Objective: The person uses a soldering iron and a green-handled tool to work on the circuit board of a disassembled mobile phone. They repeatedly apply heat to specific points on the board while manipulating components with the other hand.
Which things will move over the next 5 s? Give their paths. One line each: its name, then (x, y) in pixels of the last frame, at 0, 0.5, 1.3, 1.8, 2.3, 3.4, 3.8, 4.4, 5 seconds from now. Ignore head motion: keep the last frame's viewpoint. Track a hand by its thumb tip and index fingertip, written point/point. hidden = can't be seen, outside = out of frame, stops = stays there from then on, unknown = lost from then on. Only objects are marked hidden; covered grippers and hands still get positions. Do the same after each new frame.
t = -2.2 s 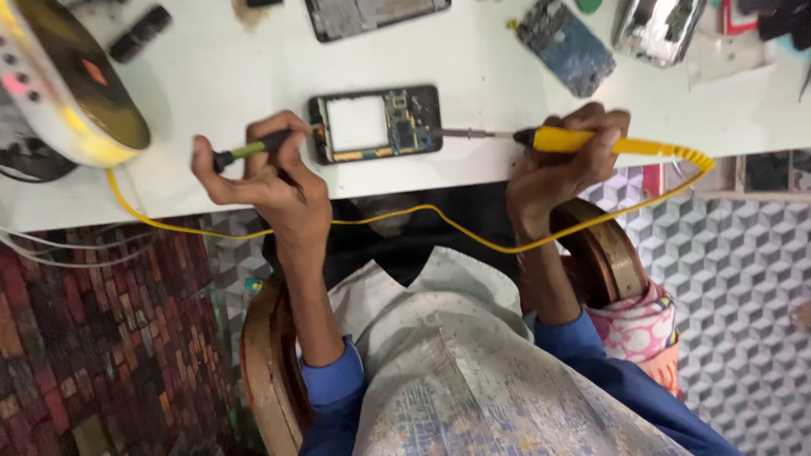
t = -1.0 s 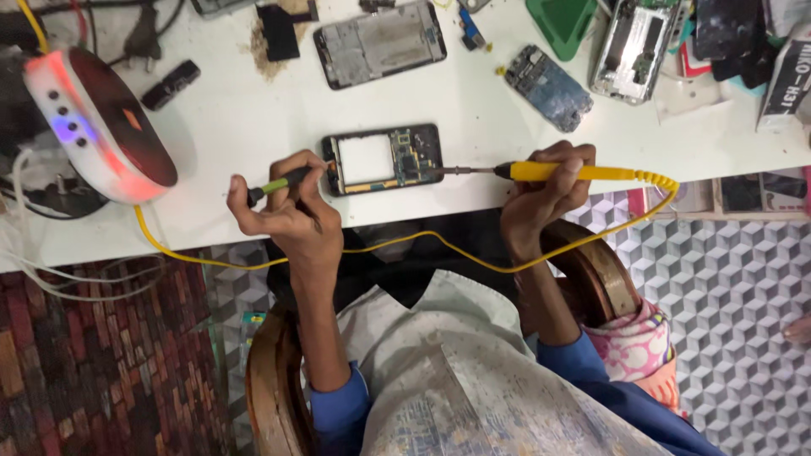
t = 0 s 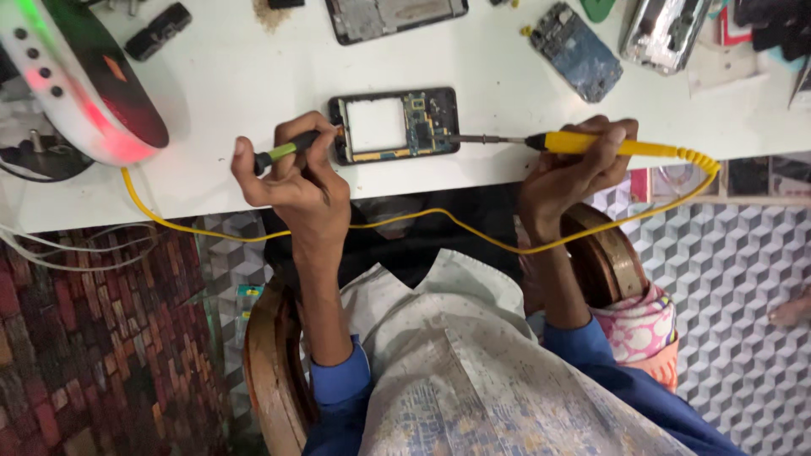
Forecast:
yellow soldering iron: (573, 143) (577, 147) (569, 162) (585, 153) (581, 154) (598, 149) (595, 146) (613, 147) (755, 381)
green and black screwdriver: (286, 148) (284, 153) (278, 153) (286, 156) (286, 156) (291, 173) (287, 178) stops
left hand: (316, 131)/(253, 135) (309, 134)/(244, 139) (310, 136)/(245, 140) (315, 136)/(249, 147) (312, 137)/(253, 148) (303, 156)/(255, 170) (303, 162)/(248, 177) (306, 161)/(244, 180) (303, 166)/(244, 188)
right hand: (623, 132)/(587, 138) (627, 137)/(592, 140) (617, 150)/(598, 154) (635, 148)/(605, 147) (630, 146)/(607, 149) (651, 142)/(615, 142) (649, 147)/(612, 140) (673, 156)/(625, 142) (727, 270)/(738, 316)

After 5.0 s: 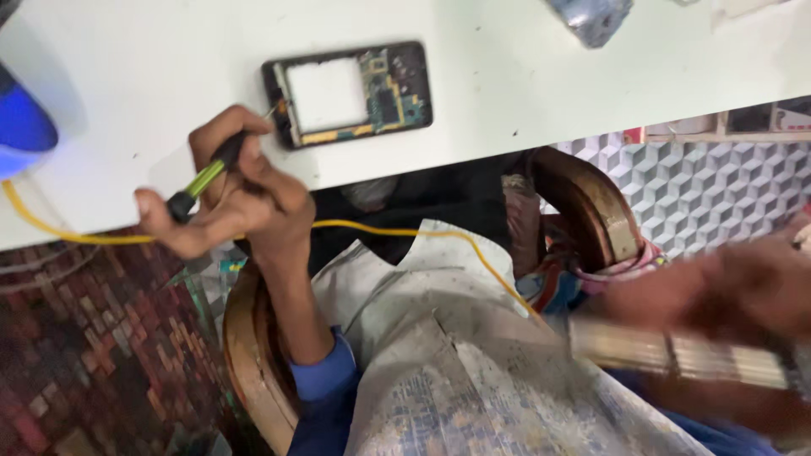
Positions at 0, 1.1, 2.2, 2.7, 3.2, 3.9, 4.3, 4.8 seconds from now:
yellow soldering iron: (773, 370) (550, 95) (544, 91) (547, 105) (542, 107) (506, 123) (510, 109) (546, 84)
green and black screwdriver: (209, 175) (207, 159) (213, 155) (209, 159) (211, 168) (210, 181) (188, 177) (249, 140)
left hand: (234, 148)/(148, 188) (238, 130)/(153, 158) (246, 123)/(166, 148) (242, 125)/(162, 152) (242, 132)/(163, 161) (228, 157)/(163, 166) (215, 154)/(147, 167) (273, 126)/(240, 117)
right hand: (748, 241)/(758, 296) (615, 76)/(577, 79) (604, 76)/(564, 82) (600, 85)/(567, 96) (593, 85)/(564, 100) (550, 90)/(525, 114) (561, 76)/(540, 96) (605, 38)/(580, 56)

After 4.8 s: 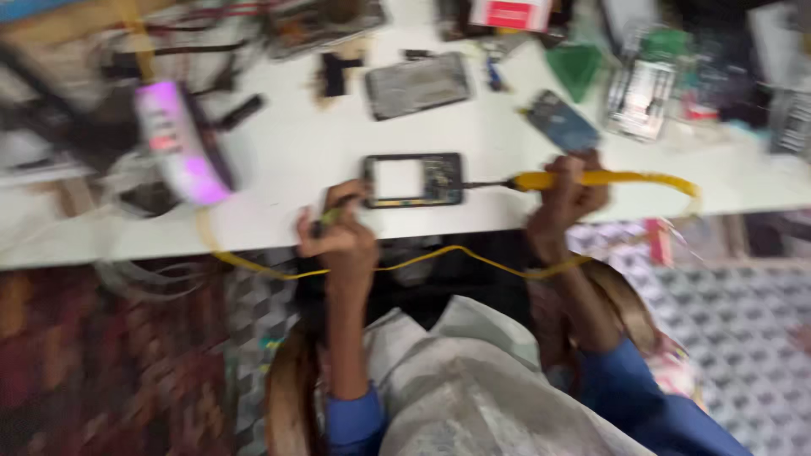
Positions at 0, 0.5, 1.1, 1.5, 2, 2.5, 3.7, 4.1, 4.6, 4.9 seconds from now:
yellow soldering iron: (542, 181) (529, 169) (428, 25) (400, 32) (393, 46) (464, 49) (585, 148) (583, 146) (581, 160) (574, 167)
green and black screwdriver: (333, 215) (334, 225) (329, 238) (331, 237) (334, 236) (332, 234) (299, 191) (303, 175) (349, 156) (385, 140)
opened black phone with circuit board: (414, 180) (397, 191) (401, 187) (401, 183) (402, 192) (404, 194) (414, 178) (413, 179) (431, 189) (431, 189)
left hand: (348, 207)/(333, 199) (346, 208)/(325, 221) (335, 219)/(313, 232) (345, 219)/(320, 230) (345, 219)/(325, 231) (337, 214)/(319, 225) (311, 186)/(268, 172) (312, 175)/(274, 155) (361, 153)/(327, 118) (387, 162)/(373, 116)
right hand: (579, 153)/(565, 164) (560, 144)/(543, 161) (424, 31)/(432, 15) (400, 48)/(399, 30) (393, 57)/(388, 35) (486, 47)/(472, 34) (631, 145)/(594, 139) (627, 148)/(590, 139) (630, 162)/(591, 153) (618, 174)/(584, 164)

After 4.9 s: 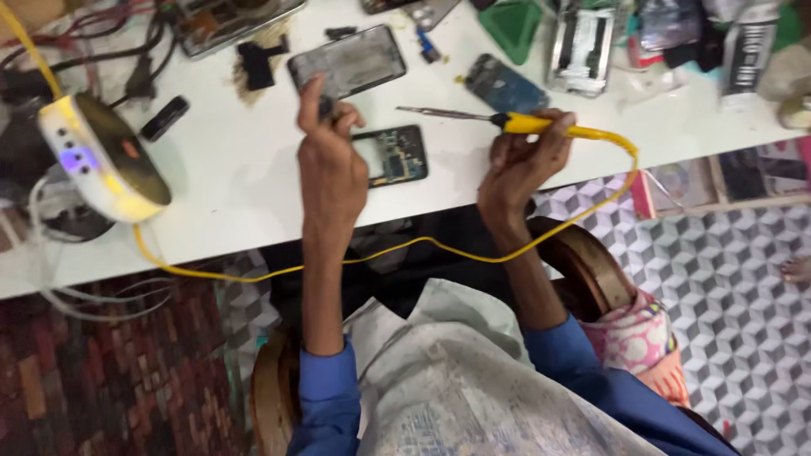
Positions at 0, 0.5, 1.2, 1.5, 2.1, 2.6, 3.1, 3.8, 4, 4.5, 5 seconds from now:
yellow soldering iron: (531, 124) (539, 128) (533, 130) (533, 125) (531, 126) (536, 115) (532, 128) (533, 133) (530, 132) (540, 138) (517, 132)
green and black screwdriver: (332, 110) (349, 136) (298, 174) (288, 170) (290, 163) (307, 169) (298, 174) (302, 170) (308, 173) (304, 175) (303, 183)
opened black phone with circuit board: (380, 157) (387, 163) (375, 163) (364, 152) (366, 153) (384, 158) (380, 164) (373, 165) (373, 166) (364, 170) (356, 164)
left hand: (340, 134)/(314, 85) (362, 142)/(342, 102) (311, 166)/(279, 147) (303, 166)/(265, 144) (306, 168)/(273, 146) (323, 171)/(274, 145) (315, 167)/(275, 150) (318, 165)/(273, 147) (323, 164)/(284, 150) (324, 165)/(281, 156) (322, 166)/(283, 162)
right hand: (573, 127)/(541, 121) (586, 125)/(551, 118) (579, 122)/(544, 124) (580, 118)/(548, 119) (575, 124)/(541, 128) (582, 103)/(547, 111) (575, 112)/(538, 121) (580, 117)/(543, 126) (577, 116)/(538, 126) (582, 126)/(542, 137) (553, 112)/(532, 126)

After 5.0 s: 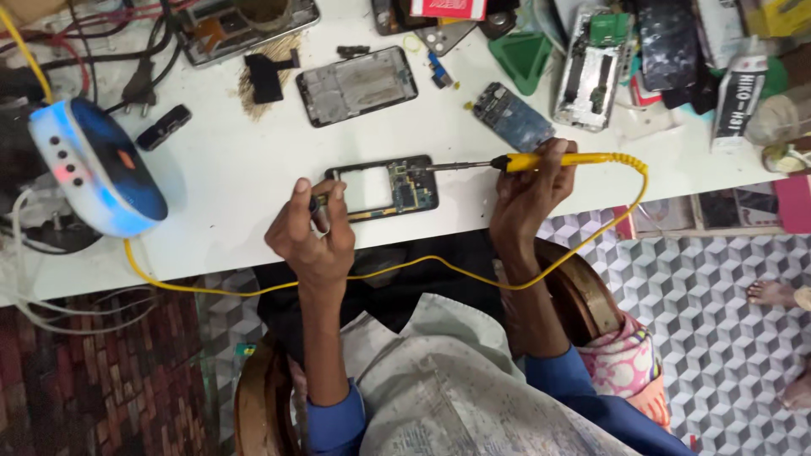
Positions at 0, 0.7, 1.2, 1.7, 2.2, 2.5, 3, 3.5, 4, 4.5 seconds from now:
yellow soldering iron: (528, 161) (510, 160) (499, 164) (496, 158) (453, 139) (424, 97) (438, 108) (453, 123) (457, 118) (546, 161)
green and black screwdriver: (319, 201) (317, 199) (317, 195) (335, 195) (326, 214) (321, 203) (317, 200) (313, 198) (318, 200) (319, 207)
opened black phone with circuit board: (383, 187) (372, 189) (366, 186) (378, 189) (381, 198) (381, 192) (372, 192) (367, 193) (369, 193) (373, 195)
right hand: (566, 145)/(543, 156) (540, 151)/(529, 152) (525, 147)/(518, 155) (513, 129)/(507, 140) (430, 134)/(439, 131) (384, 107)/(406, 109) (399, 115)/(418, 121) (427, 120)/(443, 122) (438, 119)/(450, 119) (582, 147)/(560, 148)

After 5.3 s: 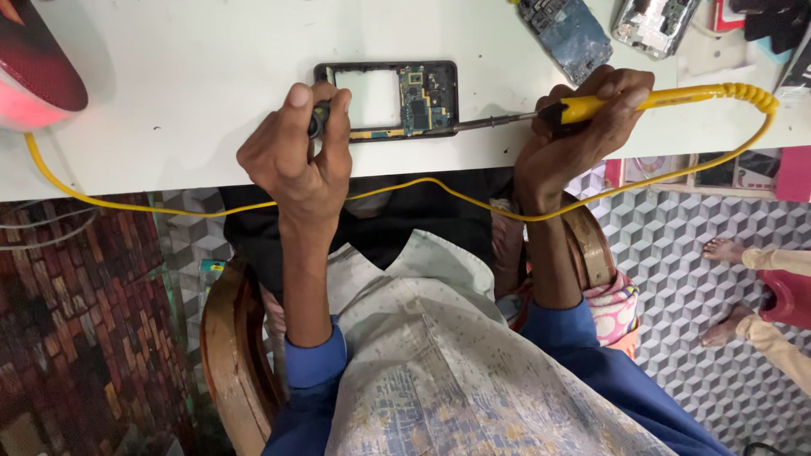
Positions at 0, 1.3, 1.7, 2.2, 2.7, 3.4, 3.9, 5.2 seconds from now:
yellow soldering iron: (589, 108) (582, 118) (568, 132) (536, 164) (550, 192) (603, 156) outside outside
green and black screwdriver: (318, 118) (319, 115) (321, 114) (325, 121) (333, 123) (296, 115) (301, 129) (298, 138)
opened black phone with circuit board: (387, 101) (369, 104) (371, 102) (389, 105) (405, 112) (395, 103) stops
left hand: (346, 88)/(295, 88) (350, 86)/(303, 78) (349, 84)/(299, 87) (349, 94)/(305, 91) (350, 102)/(310, 94) (323, 97)/(265, 81) (325, 105)/(278, 114) (325, 115)/(280, 123)
right hand: (638, 100)/(602, 98) (628, 93)/(606, 100) (609, 111)/(593, 102) (505, 142)/(523, 139) (519, 159)/(529, 165) (612, 139)/(598, 147) outside outside

